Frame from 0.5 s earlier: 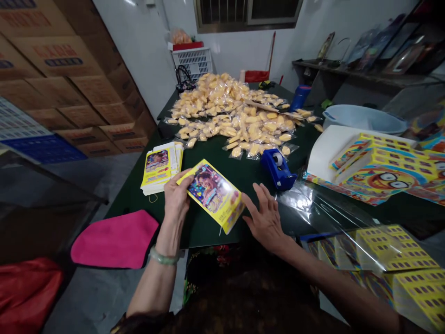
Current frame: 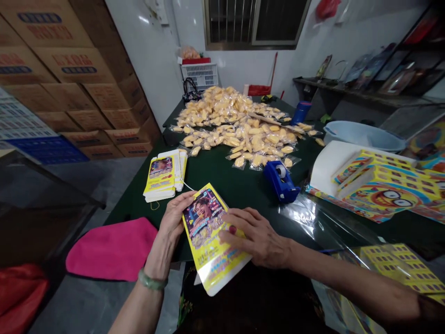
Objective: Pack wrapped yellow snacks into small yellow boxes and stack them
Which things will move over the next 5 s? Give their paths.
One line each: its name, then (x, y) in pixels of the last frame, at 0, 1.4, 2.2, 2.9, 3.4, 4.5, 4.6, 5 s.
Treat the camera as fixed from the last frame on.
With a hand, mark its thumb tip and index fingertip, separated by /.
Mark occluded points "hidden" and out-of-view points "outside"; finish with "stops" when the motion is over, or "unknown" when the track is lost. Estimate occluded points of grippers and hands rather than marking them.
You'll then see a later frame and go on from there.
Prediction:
small yellow printed box: (212, 237) (203, 190) (193, 198) (195, 198) (209, 197) (218, 204) (219, 204) (218, 200)
bunch of wrapped yellow snacks: hidden hidden (231, 181) (236, 165) (225, 167) (243, 181) (242, 183) (225, 173)
left hand: (197, 197)/(194, 195) (209, 205)/(191, 179) (202, 210)/(179, 188) (203, 211)/(185, 188) (211, 213)/(201, 185) (220, 222)/(217, 194) (220, 222)/(219, 195) (225, 214)/(213, 188)
right hand: (239, 241)/(223, 232) (218, 152)/(220, 146) (236, 186)/(238, 181) (242, 168)/(243, 164) (233, 165)/(218, 150) (249, 183)/(237, 179) (248, 184)/(238, 182) (228, 177)/(210, 161)

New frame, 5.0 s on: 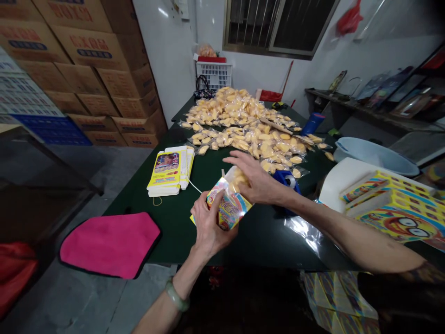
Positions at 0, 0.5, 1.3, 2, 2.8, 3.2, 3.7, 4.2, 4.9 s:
small yellow printed box: (226, 204) (225, 200) (222, 199) (226, 201) (207, 203) (208, 201) (215, 204) (214, 205) (214, 209)
bunch of wrapped yellow snacks: (238, 178) (228, 172) (232, 177) (228, 177) hidden hidden (216, 197) hidden hidden
left hand: (232, 220)/(223, 192) (228, 215)/(217, 188) (227, 214)/(216, 190) (232, 215)/(219, 190) (198, 194)/(180, 191) (200, 195)/(179, 197) (195, 200)/(200, 198) (198, 197)/(201, 200) (202, 198)/(207, 196)
right hand: (241, 182)/(224, 163) (236, 173)/(242, 172) (246, 178)/(244, 176) (242, 184)/(225, 171) (218, 202)/(205, 198) (221, 202)/(214, 201) (235, 188)/(228, 187) (231, 190)/(226, 190) (229, 193)/(224, 192)

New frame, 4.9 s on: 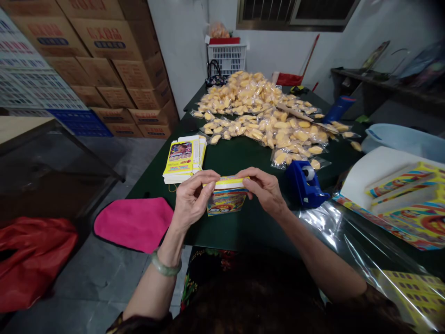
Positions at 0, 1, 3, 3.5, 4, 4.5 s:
left hand: (215, 184)/(220, 183) (216, 191)/(221, 189) (233, 195)/(223, 191) (233, 195)/(221, 190) (233, 198)/(230, 189) (221, 189)/(218, 173)
right hand: (243, 180)/(237, 180) (243, 192)/(239, 185) unknown

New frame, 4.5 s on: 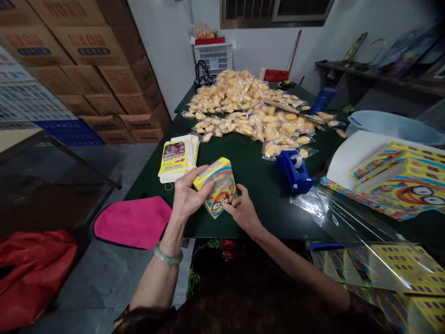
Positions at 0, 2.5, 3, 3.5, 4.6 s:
small yellow printed box: (218, 187) (404, 188) (388, 185) (393, 178) (410, 178)
left hand: (213, 181)/(210, 168) (407, 148)/(385, 151) (406, 142)/(420, 163) (322, 155)/(320, 159) (360, 179)/(364, 158)
right hand: (225, 205)/(236, 187) outside (418, 180)/(391, 177) outside/(439, 174) outside

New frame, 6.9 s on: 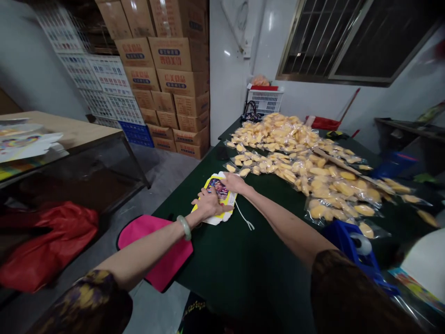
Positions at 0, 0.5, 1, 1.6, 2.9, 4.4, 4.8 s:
small yellow printed box: (218, 193) (237, 183) (289, 224) (288, 251) (276, 258) (272, 250) (267, 249)
left hand: (232, 207)/(214, 190) (238, 203)/(222, 172) (305, 286)/(292, 252) (295, 278)/(289, 254) (270, 238)/(264, 239) (285, 263)/(266, 219) (276, 254)/(277, 247)
right hand: (221, 181)/(222, 179) (236, 170)/(242, 167) (300, 271)/(305, 290) (331, 279)/(343, 267) (312, 267)/(297, 252) (295, 272)/(311, 253) (299, 272)/(301, 264)

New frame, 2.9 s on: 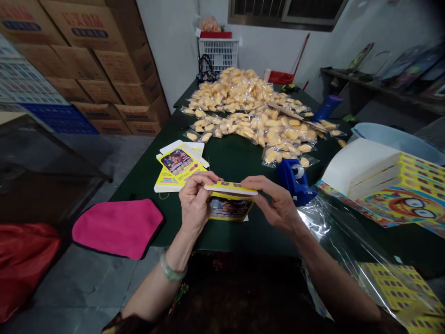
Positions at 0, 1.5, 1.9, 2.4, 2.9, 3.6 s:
left hand: (217, 184)/(212, 187) (233, 201)/(212, 169) (227, 197)/(226, 191) (230, 191)/(227, 185) stops
right hand: (252, 196)/(240, 188) (243, 205)/(250, 185) (245, 204)/(243, 196) (321, 183)/(315, 185) (306, 186)/(308, 187) (304, 196)/(311, 205)

